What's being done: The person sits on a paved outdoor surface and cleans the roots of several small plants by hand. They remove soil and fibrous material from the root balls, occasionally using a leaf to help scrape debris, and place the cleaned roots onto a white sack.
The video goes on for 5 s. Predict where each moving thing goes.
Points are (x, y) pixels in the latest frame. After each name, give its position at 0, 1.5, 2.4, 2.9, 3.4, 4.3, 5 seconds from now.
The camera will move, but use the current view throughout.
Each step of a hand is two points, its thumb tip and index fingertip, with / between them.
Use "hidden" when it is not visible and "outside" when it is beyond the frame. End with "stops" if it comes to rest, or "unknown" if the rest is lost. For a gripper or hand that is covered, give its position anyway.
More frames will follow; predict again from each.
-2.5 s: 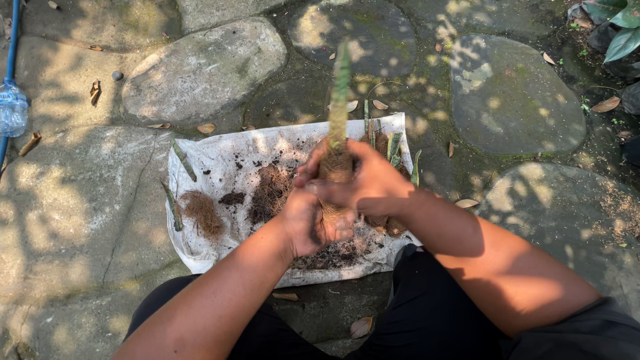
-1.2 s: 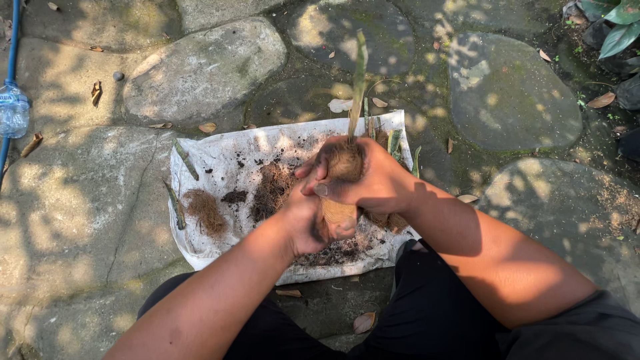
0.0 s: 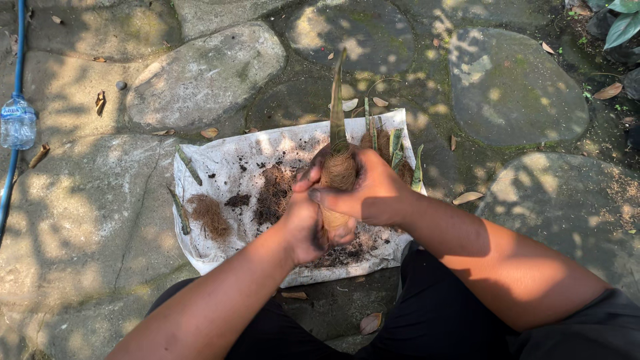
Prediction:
snake plant cutting with fiber-wrapped root ball: (339, 160) (337, 155) (371, 181) stops
clump of brown coconut fiber and soil: (276, 192) (276, 192) (276, 192) (276, 192) (276, 192) (289, 199) (295, 161)
left hand: (325, 174)/(355, 188) (315, 167)/(342, 172) (333, 155)/(353, 166) (327, 154)/(344, 171) (291, 117)/(316, 129) (153, 76)/(191, 79) (227, 103)/(247, 114)
right hand: (325, 194)/(327, 168) (308, 179)/(312, 162) (366, 173)/(388, 163) (359, 216)/(383, 215) (368, 215)/(398, 214) (299, 217)/(298, 190) (300, 143)/(301, 143)

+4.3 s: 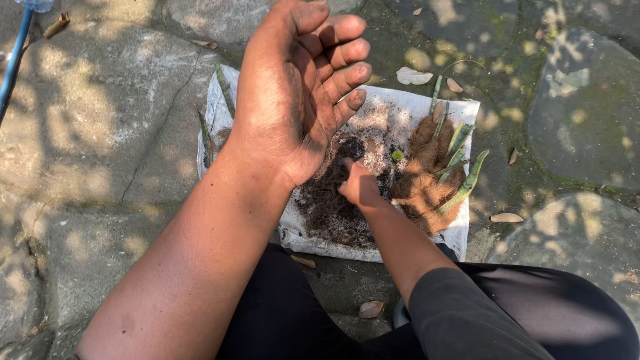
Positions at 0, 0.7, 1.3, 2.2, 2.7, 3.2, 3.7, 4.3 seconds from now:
clump of brown coconut fiber and soil: (340, 172) (407, 168) (466, 206) (505, 240) outside (451, 212) (491, 250) (478, 249)
left hand: (308, 10)/(352, 28) (365, 70)/(381, 89) (396, 125)/(414, 137) (406, 128)/(433, 134) (393, 122)/(418, 110) (372, 116)/(452, 117) (409, 141)/(473, 137) (403, 161)/(458, 160)
right hand: (342, 191)/(347, 160) (406, 133)/(401, 129) (474, 150)/(438, 157) (499, 163)/(464, 166) (605, 173)/outside (500, 212)/(501, 182) (504, 174)/(461, 152) (477, 183)/(470, 169)

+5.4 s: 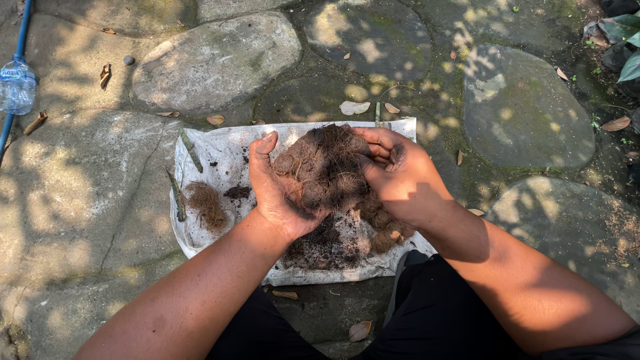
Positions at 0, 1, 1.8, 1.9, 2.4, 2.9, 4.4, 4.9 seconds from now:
clump of brown coconut fiber and soil: (325, 168) (326, 165) (328, 165) (327, 164) (354, 157) (331, 173) (334, 175) (327, 175)
left hand: (272, 133)/(333, 131) (340, 162)/(341, 136) (337, 160)/(340, 140) (335, 160)/(338, 140) (271, 119)/(343, 132) (279, 127)/(349, 141) (298, 145)/(353, 139) (293, 139)/(351, 134)
right hand: (361, 165)/(351, 138) (380, 142)/(364, 134) (366, 162)/(355, 140) (367, 154)/(362, 141) (420, 122)/(412, 107) (355, 178)/(359, 136) (332, 183)/(335, 173) (333, 183)/(325, 162)

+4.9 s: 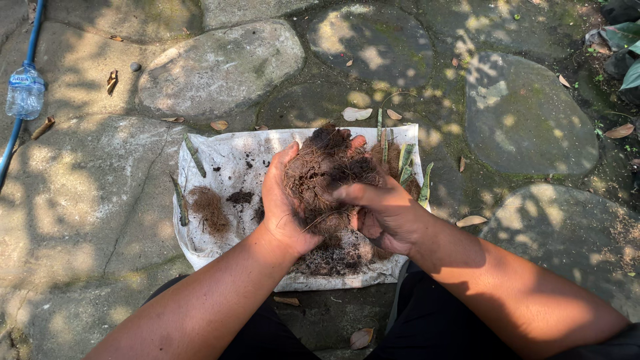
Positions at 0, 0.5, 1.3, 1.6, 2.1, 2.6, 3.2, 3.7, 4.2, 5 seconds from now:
clump of brown coconut fiber and soil: (328, 178) (334, 182) (328, 184) (320, 176) (336, 186) (343, 195) (345, 201) (343, 202) (338, 200) (311, 160)
left hand: (295, 142)/(352, 138) (304, 152)/(355, 143) (295, 149)/(345, 145) (286, 143)/(340, 137) (309, 146)/(346, 139) (324, 150)/(361, 149) (325, 156)/(359, 164) (322, 156)/(357, 166) (317, 155)/(350, 171) (272, 131)/(320, 114)
right hand: (334, 186)/(326, 165) (341, 179)/(345, 163) (346, 170)/(342, 151) (354, 162)/(342, 150) (365, 154)/(343, 149) (353, 162)/(354, 155) (344, 180)/(342, 165) (336, 191)/(337, 172) (339, 176)/(335, 171) (324, 246)/(312, 209)

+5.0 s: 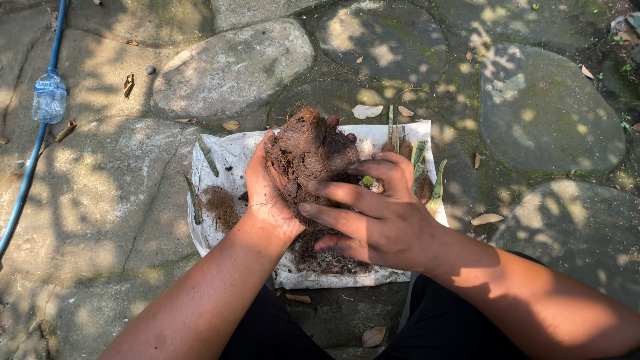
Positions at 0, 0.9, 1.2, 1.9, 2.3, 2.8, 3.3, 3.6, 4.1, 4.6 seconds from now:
clump of brown coconut fiber and soil: (310, 160) (309, 164) (304, 159) (333, 177) (336, 177) (350, 185) (336, 183) (345, 183) (332, 179) (327, 179)
left hand: (271, 132)/(319, 114) (264, 137)/(306, 114) (254, 128)/(298, 103) (287, 133)/(349, 130) (294, 136)/(349, 132) (305, 160)/(333, 154) (294, 148)/(343, 138) (303, 152)/(347, 146) (287, 144)/(341, 144) (289, 146)/(337, 142)
right hand: (324, 247)/(310, 209) (300, 242)/(298, 197) (322, 243)/(308, 197) (316, 202)/(300, 207) (321, 205)/(305, 204) (328, 199)/(313, 203) (327, 200)/(313, 207) (331, 189)/(312, 199) (339, 174)/(326, 183) (333, 183)/(343, 182)

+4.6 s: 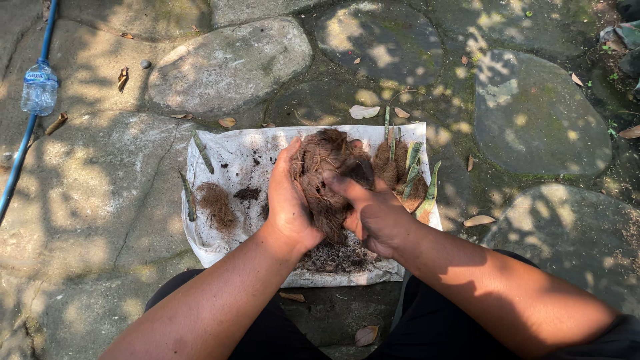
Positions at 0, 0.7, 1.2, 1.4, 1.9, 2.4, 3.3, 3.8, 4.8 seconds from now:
clump of brown coconut fiber and soil: (332, 175) (102, 218) (25, 225) (37, 227) (80, 199) (290, 184) (377, 217) (382, 213) (367, 207)
flat green snake plant leaf cutting: (204, 154) (204, 154) (204, 154) (204, 154) (207, 155) (359, 94) (358, 149) (344, 155) (318, 154)
left hand: (295, 140)/(343, 138) (38, 201)/(66, 165) outside outside (18, 190)/(56, 151) (242, 154)/(288, 141) (347, 178)/(375, 174) (339, 179)/(370, 171) (300, 177)/(354, 159)
right hand: (338, 179)/(347, 178) (303, 223)/(303, 231) (226, 179)/(227, 175) (213, 173)/(210, 166) (212, 161)/(214, 160) (385, 151)/(378, 135) (399, 215)/(397, 196) (400, 224)/(393, 199) (375, 278)/(374, 212)

